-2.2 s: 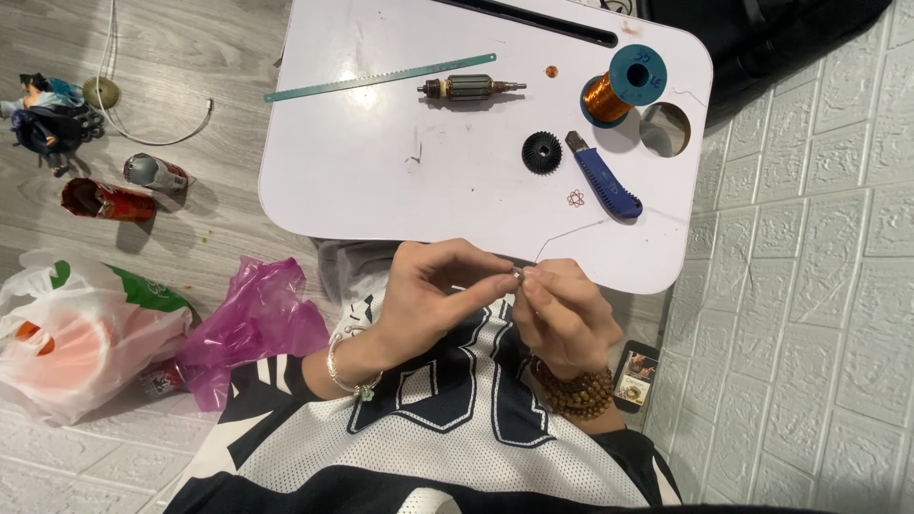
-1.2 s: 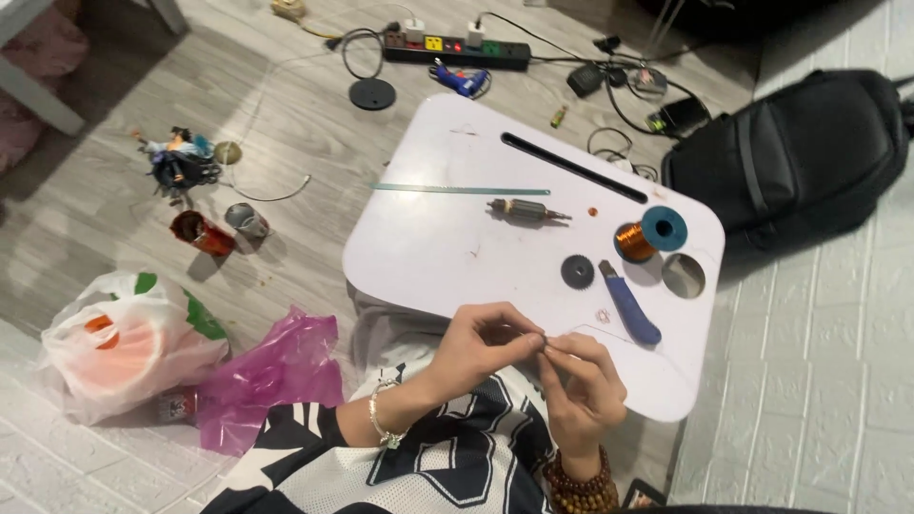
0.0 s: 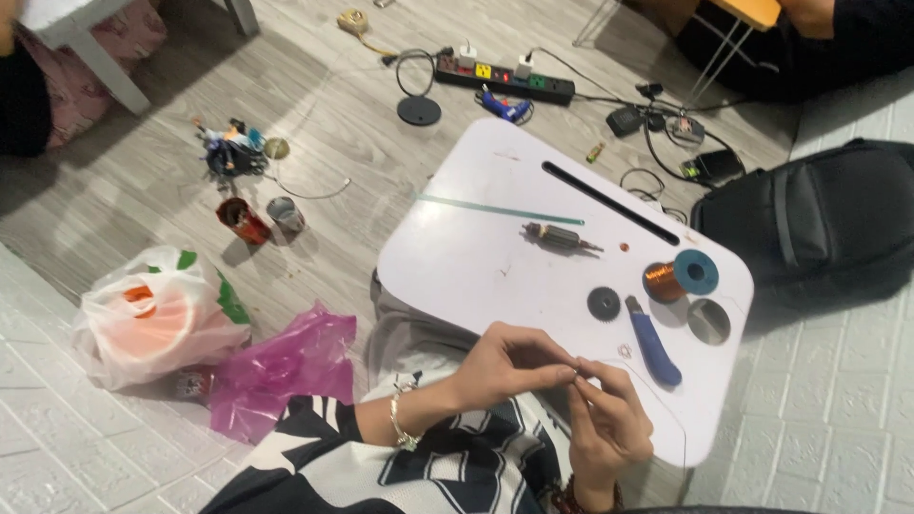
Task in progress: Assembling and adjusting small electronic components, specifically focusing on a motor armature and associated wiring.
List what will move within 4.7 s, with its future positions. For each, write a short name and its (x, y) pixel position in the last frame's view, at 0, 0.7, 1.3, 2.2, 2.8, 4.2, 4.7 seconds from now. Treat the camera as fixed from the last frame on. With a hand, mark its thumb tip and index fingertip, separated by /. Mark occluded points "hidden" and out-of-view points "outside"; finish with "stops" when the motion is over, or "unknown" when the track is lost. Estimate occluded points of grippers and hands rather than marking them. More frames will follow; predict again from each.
small metal ball bearing: (576, 371) (572, 377) (566, 376) (558, 364) (557, 365) (545, 380) (561, 365)
thin copper wire strand: (668, 410) (688, 397) (674, 393) (629, 382) (612, 359) (643, 369) (645, 363)
left hand: (563, 378)/(571, 367) (561, 384)/(569, 370) (556, 382)/(562, 369) (553, 374)/(558, 359) (550, 365)/(554, 352) (537, 384)/(543, 373) (548, 388)/(554, 375)

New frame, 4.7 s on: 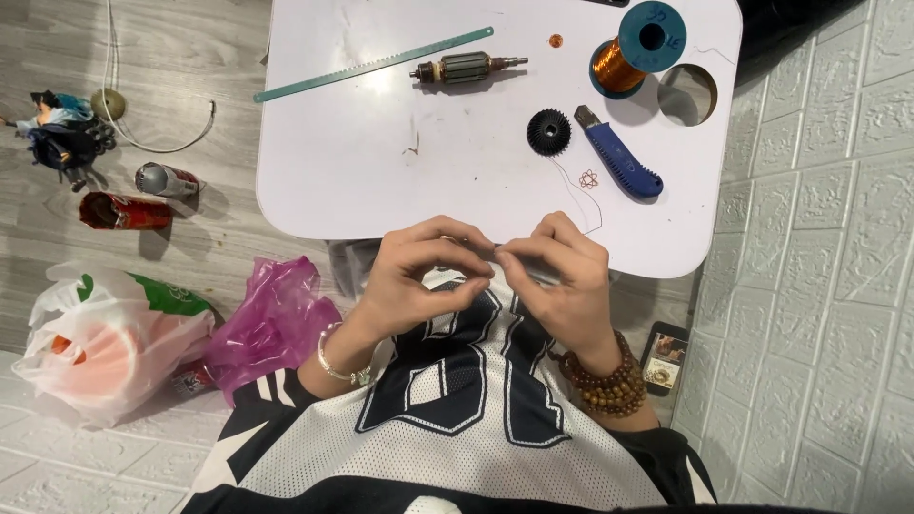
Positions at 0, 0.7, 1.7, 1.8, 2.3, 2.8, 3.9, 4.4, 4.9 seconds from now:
thin copper wire strand: (594, 211) (623, 228) (640, 251) (630, 243) (616, 235) (641, 237) hidden hidden hidden
left hand: (487, 285)/(488, 270) (483, 264)/(485, 249) (483, 261)/(478, 246) (483, 260)/(478, 246) (481, 260)/(478, 247) (484, 264)/(480, 254) (482, 259)/(478, 255) (493, 254)/(490, 248) (496, 254)/(491, 243)

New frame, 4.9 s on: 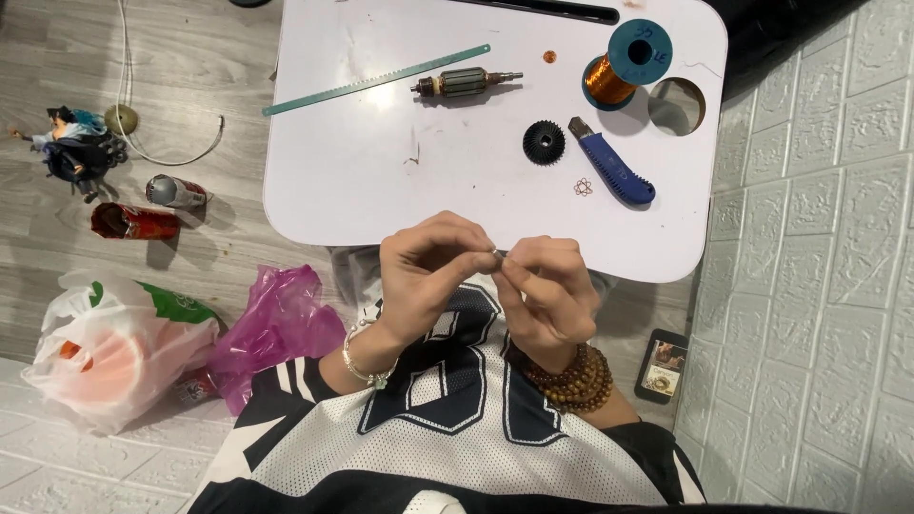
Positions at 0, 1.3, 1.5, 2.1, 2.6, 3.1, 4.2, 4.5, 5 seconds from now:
small metal ball bearing: (498, 256) (501, 256) (500, 253) (508, 254) (504, 256) (513, 257) (521, 255) stops
left hand: (493, 255)/(488, 244) (497, 259)/(494, 252) (494, 259)/(493, 253) (499, 254)/(503, 244) (501, 264)/(505, 254) (502, 261)/(507, 254) (509, 263)/(513, 248) (508, 257)/(509, 244) (508, 264)/(510, 254)
right hand: (498, 262)/(498, 268) (504, 260)/(511, 261) (504, 263)/(503, 252) (509, 259)/(514, 256) (508, 263)/(511, 264) (510, 265)/(520, 264) (523, 257)/(526, 255) (530, 255)/(523, 253) (519, 254)/(516, 252)

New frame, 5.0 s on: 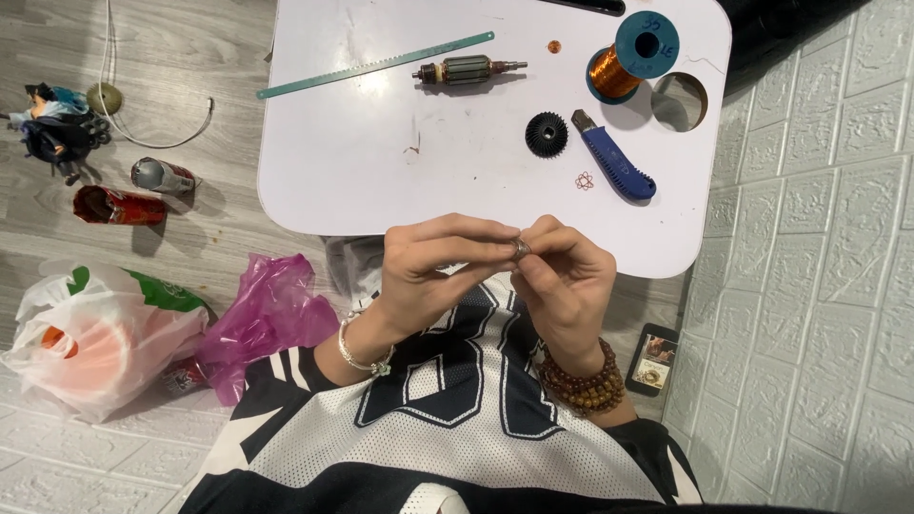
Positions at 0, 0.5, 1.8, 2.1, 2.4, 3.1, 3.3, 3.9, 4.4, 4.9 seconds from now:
small metal ball bearing: (521, 248) (510, 254) (515, 267) (518, 262) (519, 264) (519, 258) (515, 255) (506, 247) stops
left hand: (510, 264)/(513, 254) (505, 264)/(505, 255) (515, 276)/(505, 266) (519, 271)/(507, 261) (521, 272)/(513, 261) (508, 267)/(510, 262) (507, 268)/(510, 249) (494, 255)/(504, 237) (492, 241)/(498, 220) (494, 242)/(498, 219)
right hand: (520, 254)/(517, 251) (519, 256)/(515, 250) (525, 267)/(519, 246) (529, 265)/(528, 246) (529, 266)/(529, 248) (523, 260)/(520, 244) (517, 262)/(520, 237) (520, 244)/(509, 232) (492, 248)/(490, 246) (503, 250)/(501, 242)

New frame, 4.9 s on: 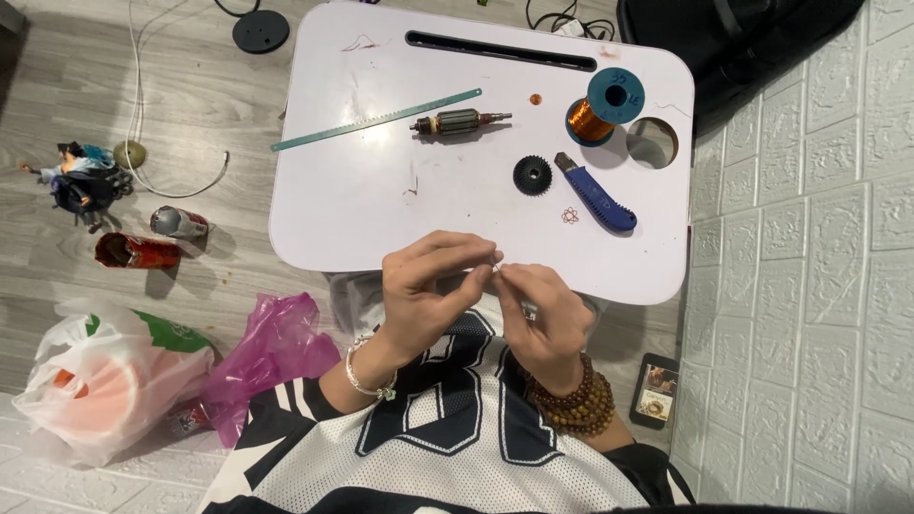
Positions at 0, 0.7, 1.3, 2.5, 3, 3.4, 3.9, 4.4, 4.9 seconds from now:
right hand: (500, 274)/(498, 266) (506, 275)/(495, 276) (495, 275)/(492, 270) (491, 267)/(486, 252) (491, 268)/(487, 259) (492, 271)/(490, 262) (492, 270)/(493, 262) (498, 264)/(500, 271) (492, 268)/(492, 261)

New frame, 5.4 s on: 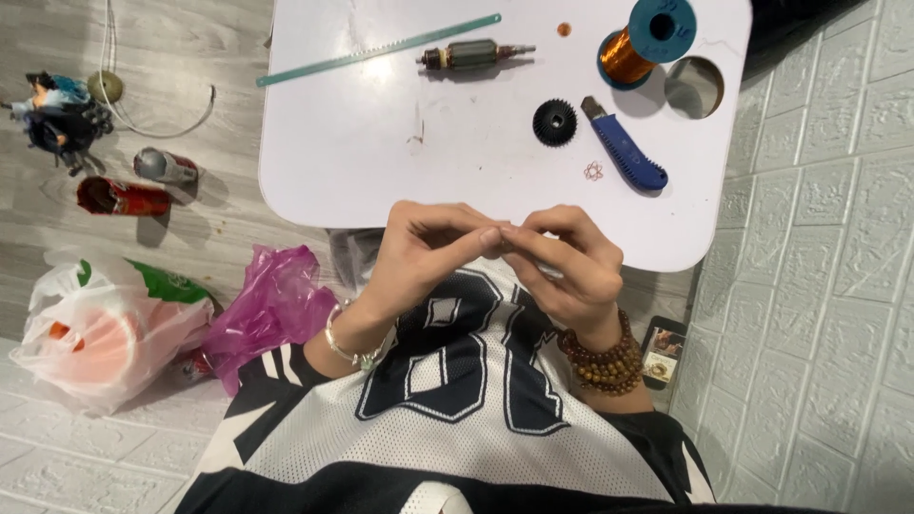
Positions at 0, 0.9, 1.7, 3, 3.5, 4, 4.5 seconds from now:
right hand: (510, 243)/(507, 231) (508, 249)/(510, 229) (503, 258)/(509, 238) (489, 253)/(498, 229) (505, 244)/(509, 218) (515, 245)/(512, 224) (513, 251)/(515, 227)

